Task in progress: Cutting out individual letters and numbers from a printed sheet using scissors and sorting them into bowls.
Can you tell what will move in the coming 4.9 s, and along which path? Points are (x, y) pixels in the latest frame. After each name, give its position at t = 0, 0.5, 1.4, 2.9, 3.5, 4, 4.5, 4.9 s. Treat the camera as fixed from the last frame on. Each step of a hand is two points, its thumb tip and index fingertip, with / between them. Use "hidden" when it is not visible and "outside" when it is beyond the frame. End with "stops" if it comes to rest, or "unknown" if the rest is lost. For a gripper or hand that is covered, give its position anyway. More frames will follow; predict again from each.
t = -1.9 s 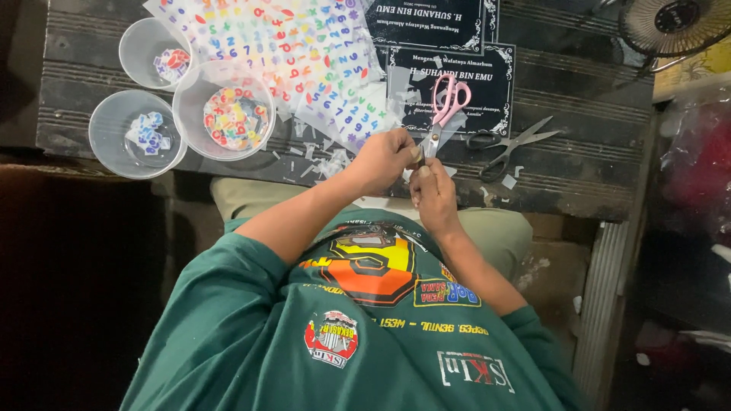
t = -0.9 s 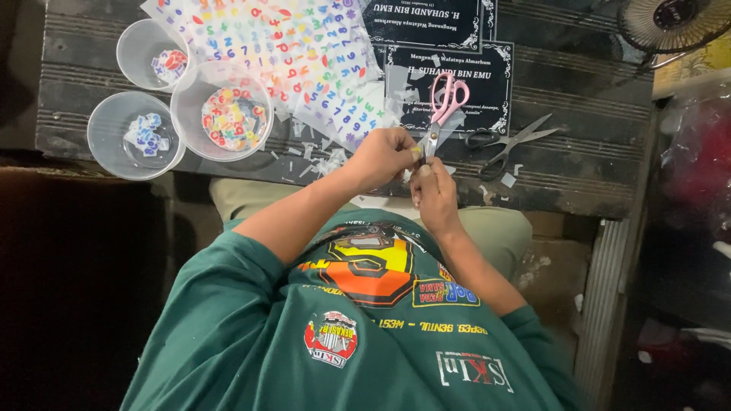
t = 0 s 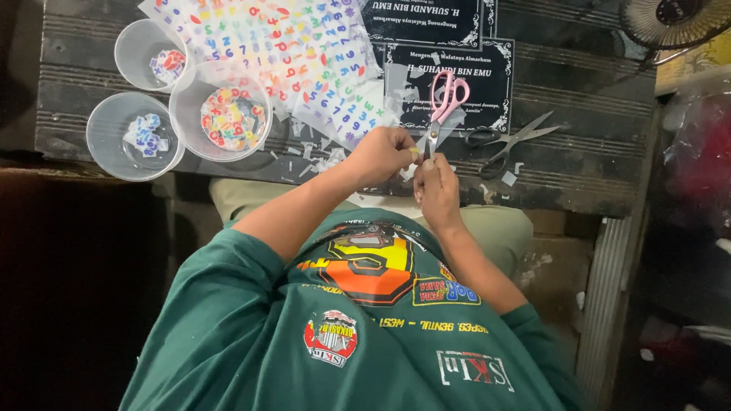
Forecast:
small yellow cut-out character: (413, 151) (396, 136) (402, 154) (411, 137) (416, 141) stops
left hand: (410, 155)/(413, 156) (391, 145)/(398, 134) (399, 150)/(400, 152) (409, 135)/(409, 135) (413, 141)/(413, 141) stops
right hand: (429, 161)/(413, 167) (437, 161)/(427, 151) (417, 163)/(422, 142) (427, 155)/(407, 152) (428, 157)/(408, 167) stops

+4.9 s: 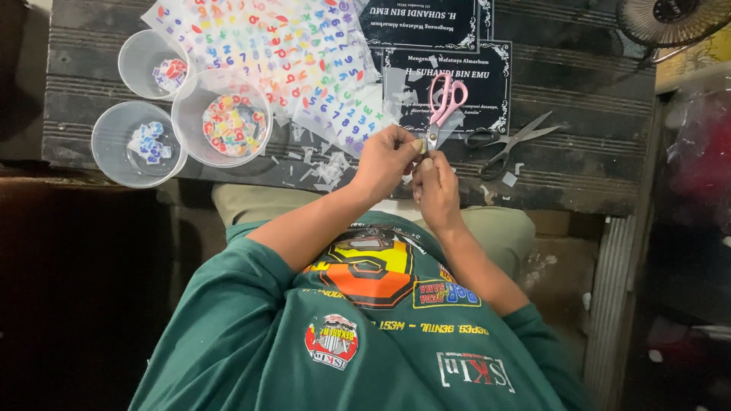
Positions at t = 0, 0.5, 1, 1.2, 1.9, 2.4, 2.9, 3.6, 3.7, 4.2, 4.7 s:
small thread snips: (425, 169) (425, 168) (429, 172) (433, 183) (450, 179) (450, 178) (452, 181) (429, 154) (429, 163) stops
small yellow cut-out character: (419, 145) (419, 145) (407, 142) (369, 133) (236, 119) hidden hidden hidden hidden hidden hidden
left hand: (415, 143)/(415, 146) (416, 143)/(415, 148) (400, 145)/(403, 141) (362, 139)/(363, 130) (243, 129)/(240, 108) (341, 182)/(339, 175) (343, 148)/(311, 116) (331, 145)/(295, 113) (321, 144)/(285, 116) (319, 147)/(289, 124) (325, 139)/(292, 115)
right hand: (428, 158)/(411, 166) (429, 156)/(414, 167) (436, 154)/(420, 154) (438, 162)/(427, 162) (459, 167)/(448, 161) (456, 165)/(447, 162) (458, 169)/(449, 165) (426, 156)/(432, 131) (421, 159)/(342, 167) (540, 177)/(516, 163) (471, 158)/(459, 141)

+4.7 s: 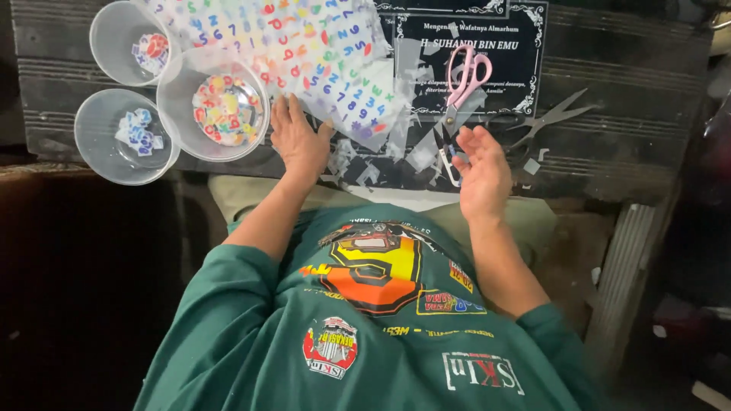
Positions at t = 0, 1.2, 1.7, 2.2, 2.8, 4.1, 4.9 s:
small thread snips: (449, 158) (450, 158) (466, 168) (454, 190) (451, 187) (553, 194) (459, 217)
small printed sheet of colorful numbers: (358, 98) (368, 115) (364, 114) (403, 139) (413, 139) (437, 190) (455, 118)
left hand: (328, 124)/(291, 98) (337, 118)/(299, 84) (329, 122)/(324, 112) (356, 138)/(361, 121) (393, 158)/(394, 148) (387, 192)/(398, 172) (426, 164)/(430, 156)
right hand: (492, 150)/(478, 130) (450, 165)/(452, 153) (468, 158)/(468, 151) (449, 161)/(434, 160) (433, 169)/(433, 163) (513, 151)/(523, 133) (445, 165)/(450, 167)

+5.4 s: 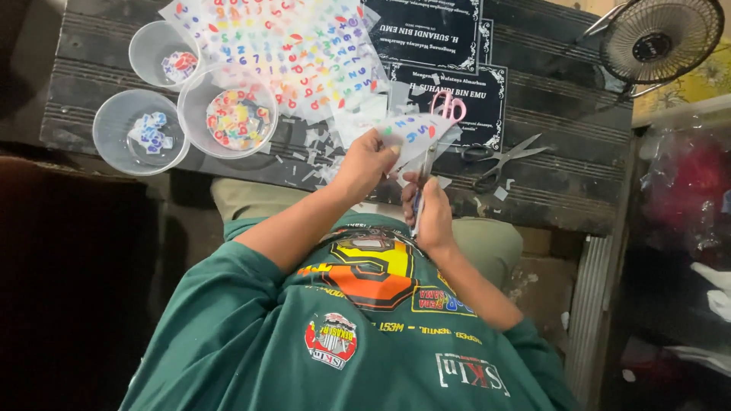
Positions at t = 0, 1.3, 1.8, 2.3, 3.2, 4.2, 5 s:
small printed sheet of colorful numbers: (411, 137) (414, 152) (403, 151) (407, 150) (420, 157) stops
left hand: (397, 148)/(397, 142) (401, 160)/(406, 149) (405, 170)/(416, 159) (408, 168)/(418, 157) (410, 172)/(420, 159) (410, 176)/(424, 162) (405, 177)/(417, 167)
right hand: (433, 177)/(403, 179) (419, 181)/(398, 195) (420, 179)/(404, 199) (422, 178)/(406, 198) (422, 178)/(408, 198) (423, 178)/(412, 202) (419, 181)/(413, 207)

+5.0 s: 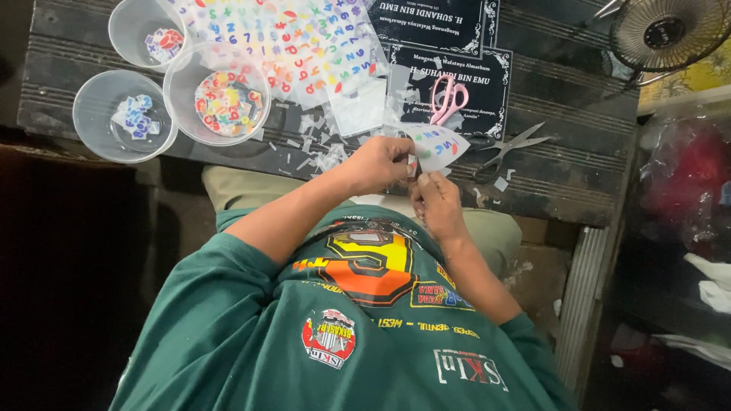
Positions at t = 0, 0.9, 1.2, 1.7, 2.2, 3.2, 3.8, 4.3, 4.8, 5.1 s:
small thread snips: (419, 183) (418, 182) (418, 184) (411, 196) (413, 180) stops
small printed sheet of colorful numbers: (427, 145) (425, 137) (430, 140) (391, 132) (386, 158) (384, 136) (380, 121) (388, 111) (369, 129) (387, 191)
left hand: (406, 169)/(419, 158) (403, 169)/(406, 167) (406, 169)/(408, 168) (390, 153)/(393, 147) (393, 156)/(398, 153) (397, 158)/(404, 154) (415, 162)/(407, 165) (407, 163)/(408, 169) stops
right hand: (420, 173)/(413, 199) (418, 172)/(414, 198) (416, 174)/(414, 198) (411, 187)/(398, 194) (414, 172)/(401, 182) (421, 169)/(407, 174) (419, 168)/(409, 175) (421, 166)/(407, 187) stops

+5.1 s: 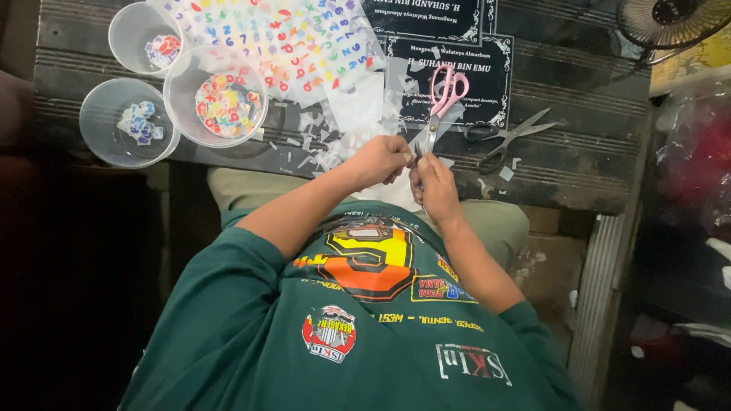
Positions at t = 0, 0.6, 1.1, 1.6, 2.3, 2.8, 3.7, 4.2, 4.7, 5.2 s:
small thread snips: (419, 171) (404, 175) (408, 172) (418, 170) (427, 153) (421, 166) (430, 138) (432, 157) (413, 177) (419, 178)
small printed sheet of colorful numbers: (388, 185) (382, 176) (377, 170) (385, 163) (388, 157) stops
small red cut-out character: hidden (390, 148) (383, 127) (377, 125) (382, 130) (387, 134) (402, 152) (399, 149) (405, 142) (410, 134)
left hand: (409, 157)/(409, 164) (391, 137)/(393, 133) (379, 123)/(376, 117) (375, 123)/(372, 113) (385, 130)/(380, 122) (389, 135)/(384, 126) (402, 156)/(400, 146) (396, 151)/(396, 144) (401, 139)/(398, 141) (406, 134)/(403, 134)
right hand: (421, 159)/(410, 181) (394, 176)/(396, 179) (403, 173)/(393, 167) (406, 165)/(397, 153) (423, 146)/(418, 134) (421, 145)/(405, 146) (409, 148)/(413, 133) (436, 139)/(422, 133) (417, 160)/(398, 173) (425, 165)/(407, 161)

